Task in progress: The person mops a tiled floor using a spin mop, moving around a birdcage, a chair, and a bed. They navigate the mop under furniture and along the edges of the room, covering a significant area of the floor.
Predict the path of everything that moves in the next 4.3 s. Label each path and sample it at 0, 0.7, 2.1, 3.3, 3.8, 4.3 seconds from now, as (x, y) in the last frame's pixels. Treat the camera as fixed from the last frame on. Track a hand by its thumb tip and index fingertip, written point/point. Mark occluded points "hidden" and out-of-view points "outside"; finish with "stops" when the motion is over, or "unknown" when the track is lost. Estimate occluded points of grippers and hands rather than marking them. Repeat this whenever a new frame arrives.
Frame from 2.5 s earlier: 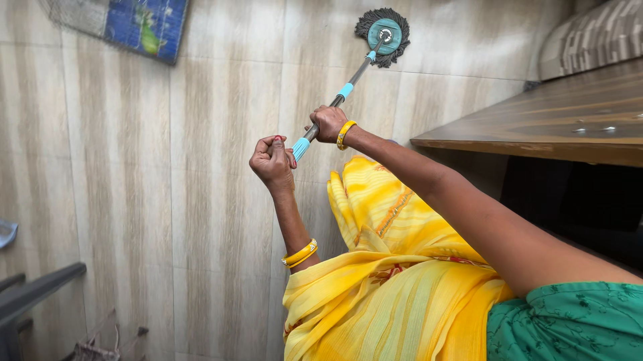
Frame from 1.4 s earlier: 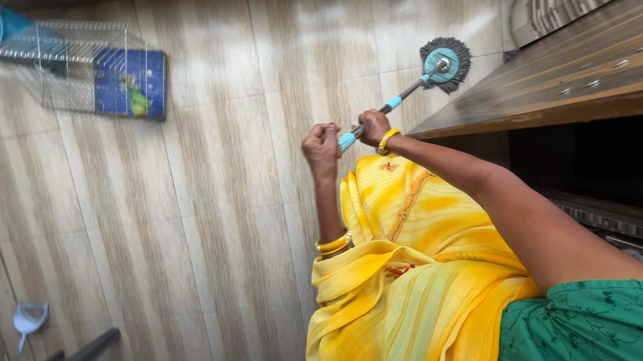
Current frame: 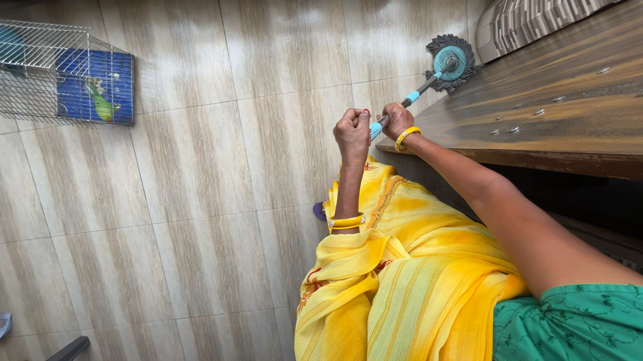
spin mop with turquoise and grey head: (447, 66) (258, 104) (288, 180) (290, 200) (324, 195) (421, 263)
left hand: (366, 111)/(368, 117) (224, 237)/(231, 233) (326, 135)/(323, 133) (283, 211)/(287, 198) (406, 241)/(406, 232) (567, 297)/(563, 288)
right hand: (378, 117)/(387, 119) (259, 189)/(264, 185) (348, 160)/(347, 158) (311, 117)/(289, 111) (367, 199)/(353, 198) (472, 243)/(468, 247)

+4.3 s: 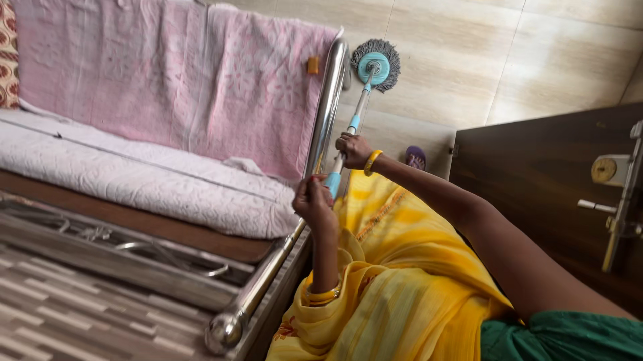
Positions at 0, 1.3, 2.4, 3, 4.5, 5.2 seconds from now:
spin mop with turquoise and grey head: (373, 71) (535, 81) (452, 15) (556, 46) (321, 243) (331, 189)
left hand: (315, 179)/(324, 178) (470, 138)/(475, 144) (395, 133)/(401, 130) (479, 114)/(483, 118) outside (346, 304)/(352, 304)
right hand: (342, 153)/(341, 147) (459, 140)/(470, 132) (411, 111)/(410, 105) (481, 116)/(489, 112) (345, 285)/(340, 284) (353, 243)/(349, 242)

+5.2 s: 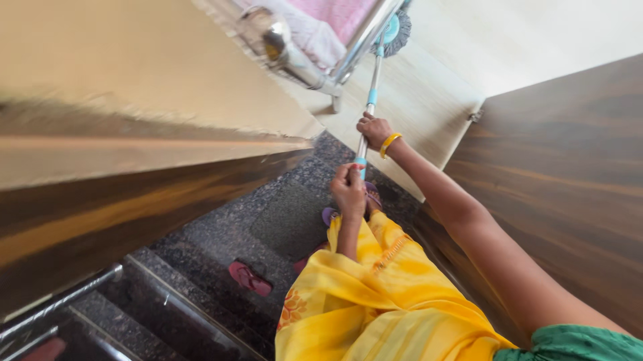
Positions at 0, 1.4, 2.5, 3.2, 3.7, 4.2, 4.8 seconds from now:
spin mop with turquoise and grey head: (388, 36) (385, 106) (364, 174) (455, 132) (401, 209) (349, 288) (426, 182)
left hand: (355, 165)/(361, 166) (319, 213)/(327, 216) (301, 265)/(307, 269) (383, 225)/(388, 229) (307, 278)/(310, 284) (239, 331)/(244, 336) (339, 257)/(344, 259)
right hand: (366, 134)/(364, 131) (348, 179)/(349, 174) (327, 222)/(331, 217) (399, 195)/(398, 191) (338, 246)/(340, 242) (286, 273)/(292, 271) (358, 212)/(360, 204)

